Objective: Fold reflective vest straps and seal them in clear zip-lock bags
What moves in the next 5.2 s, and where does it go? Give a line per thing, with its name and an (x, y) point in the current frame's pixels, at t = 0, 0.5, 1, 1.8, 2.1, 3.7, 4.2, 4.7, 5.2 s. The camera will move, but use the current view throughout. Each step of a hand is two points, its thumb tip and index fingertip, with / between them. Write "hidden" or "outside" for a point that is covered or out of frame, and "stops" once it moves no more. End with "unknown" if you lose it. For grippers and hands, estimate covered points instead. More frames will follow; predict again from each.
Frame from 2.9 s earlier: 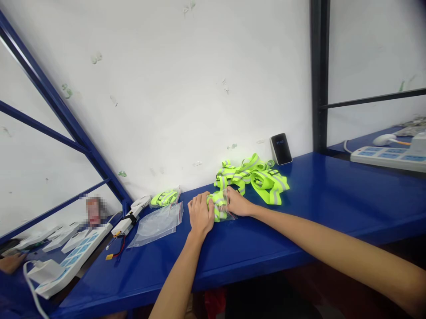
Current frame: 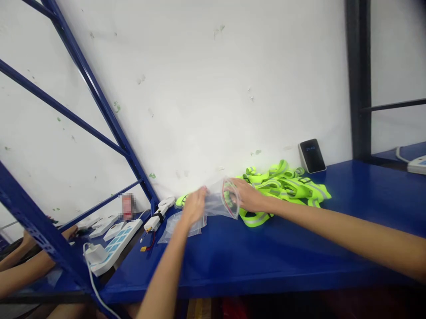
clear zip-lock bag: (220, 198) (193, 222) (188, 221) (188, 221) (188, 221) (188, 221) hidden hidden hidden
neon reflective strap vest: (182, 201) (182, 201) (182, 201) (191, 199) (189, 198) (189, 196) (180, 196) (185, 230) (184, 232)
clear zip-lock bag: (191, 199) (191, 199) (191, 199) (193, 199) (190, 198) (187, 195) (180, 196) (191, 225) (190, 227)
left hand: (206, 188)/(210, 197) (189, 220)/(186, 213) (180, 206)/(178, 202) (205, 201)/(200, 203) (196, 197)/(196, 201) (179, 188)/(181, 192) (198, 201)/(196, 204) (206, 208)/(200, 214) (208, 219)/(205, 221)
right hand: (233, 199)/(225, 195) (240, 223)/(233, 216) (238, 206)/(232, 198) (237, 215)/(233, 216) (237, 215)/(232, 215) (204, 226)/(205, 226) (211, 207)/(207, 212) (213, 214)/(211, 219) (216, 222)/(211, 220)

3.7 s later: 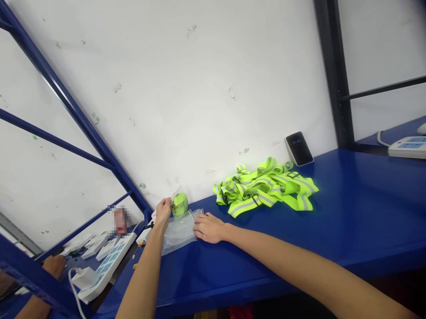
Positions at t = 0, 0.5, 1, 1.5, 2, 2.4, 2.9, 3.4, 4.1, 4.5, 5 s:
neon reflective strap vest: (180, 205) (165, 208) (174, 243) (172, 245) (173, 244) (177, 242) (176, 244) (174, 244) (184, 206) (230, 184) (229, 202)
clear zip-lock bag: (178, 203) (168, 207) (182, 236) (180, 239) (180, 239) (182, 238) (182, 240) (179, 239) (184, 231) (178, 229) (169, 234)
left hand: (168, 197)/(171, 201) (186, 210)/(185, 213) (197, 215)/(192, 222) (200, 227)/(198, 228) (197, 227)/(199, 228) (190, 223)/(192, 225) (191, 223)/(194, 225) (192, 221)/(193, 218) (185, 223)/(192, 226) (188, 220)/(185, 221) (185, 209)/(180, 201)
right hand: (196, 234)/(198, 234) (201, 214)/(198, 220) (205, 221)/(204, 226) (209, 228)/(204, 227) (204, 229)/(204, 231) (207, 229)/(204, 226) (201, 241)/(197, 230) (200, 228)/(201, 231) (202, 176)/(202, 179) (207, 122)/(205, 125) (202, 131)/(201, 129)

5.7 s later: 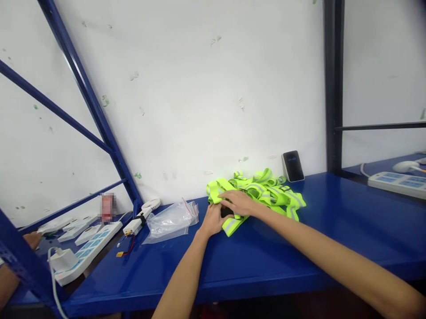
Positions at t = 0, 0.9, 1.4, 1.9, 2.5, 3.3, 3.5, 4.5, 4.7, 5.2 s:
neon reflective strap vest: (226, 204) (223, 210) (221, 212) (230, 221) (233, 217) (226, 217) (225, 218) (224, 224) (226, 223) (225, 212)
left hand: (234, 215)/(229, 209) (208, 201)/(204, 199) (198, 197)/(194, 197) (208, 199)/(198, 194) (221, 202)/(215, 192) (224, 206)/(214, 190) (223, 206)/(214, 192) (211, 212)/(212, 204) (215, 211)/(203, 194) (214, 202)/(216, 195)
right hand: (222, 199)/(220, 198) (228, 201)/(227, 193) (230, 212)/(234, 216) (215, 198)/(213, 196) (221, 196)/(217, 183) (227, 199)/(221, 191) (226, 198)/(219, 186) (221, 209)/(212, 199) (221, 210)/(215, 197) (221, 204)/(210, 193)

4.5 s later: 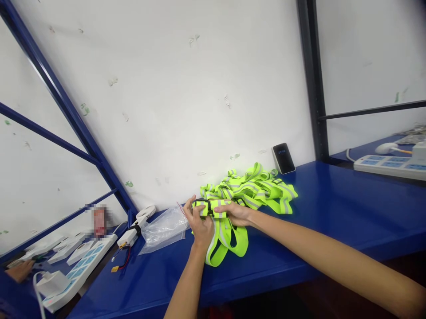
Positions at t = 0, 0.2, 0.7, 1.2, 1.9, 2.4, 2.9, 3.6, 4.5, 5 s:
neon reflective strap vest: (219, 226) (221, 225) (220, 214) (228, 210) (227, 227) (214, 227) (218, 215) (237, 209) (216, 213) (214, 213)
left hand: (205, 215)/(205, 207) (209, 214)/(196, 198) (208, 204)/(210, 197) (217, 221)/(229, 227) (212, 268)/(222, 271) unknown
right hand: (215, 211)/(206, 202) (215, 212)/(209, 200) (214, 206)/(202, 197) (226, 190)/(216, 182) (240, 178)/(229, 166) (235, 179)/(218, 179) (253, 226)/(248, 232) (246, 214)/(240, 212) (223, 210)/(229, 210) (224, 212)/(221, 209)

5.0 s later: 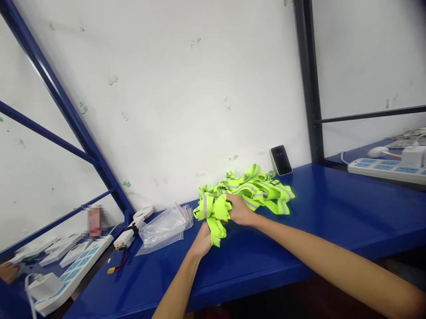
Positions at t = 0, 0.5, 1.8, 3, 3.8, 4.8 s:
neon reflective strap vest: (214, 214) (211, 217) (220, 227) (220, 206) (224, 194) (217, 212)
clear zip-lock bag: (164, 227) (164, 227) (164, 227) (176, 222) (210, 222) (206, 232)
left hand: (226, 233)/(229, 228) (212, 215)/(203, 203) (218, 228)/(222, 220) (189, 228)/(181, 200) (226, 209)/(206, 179) (220, 218)/(220, 209)
right hand: (223, 212)/(220, 209) (220, 217)/(216, 196) (238, 243)/(215, 220) (222, 194)/(227, 189) (228, 183)/(227, 184) (213, 207)/(217, 209)

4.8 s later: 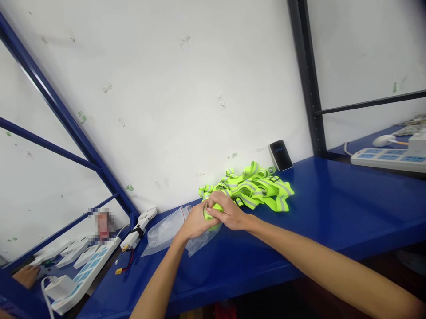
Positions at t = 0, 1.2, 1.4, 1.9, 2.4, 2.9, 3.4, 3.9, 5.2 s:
neon reflective strap vest: (213, 214) (207, 227) (212, 225) (216, 227) (216, 230) (215, 227) stops
clear zip-lock bag: (202, 234) (206, 229) (211, 228) (215, 228) (215, 227) (214, 226) stops
left hand: (217, 219)/(217, 210) (204, 195)/(211, 192) (213, 195)/(220, 203) (212, 198)/(213, 210) (209, 200)/(213, 204) (208, 200)/(212, 203) stops
right hand: (209, 209)/(213, 211) (213, 212)/(214, 213) (221, 207)/(221, 211) (224, 205)/(226, 208) (218, 205)/(220, 209) stops

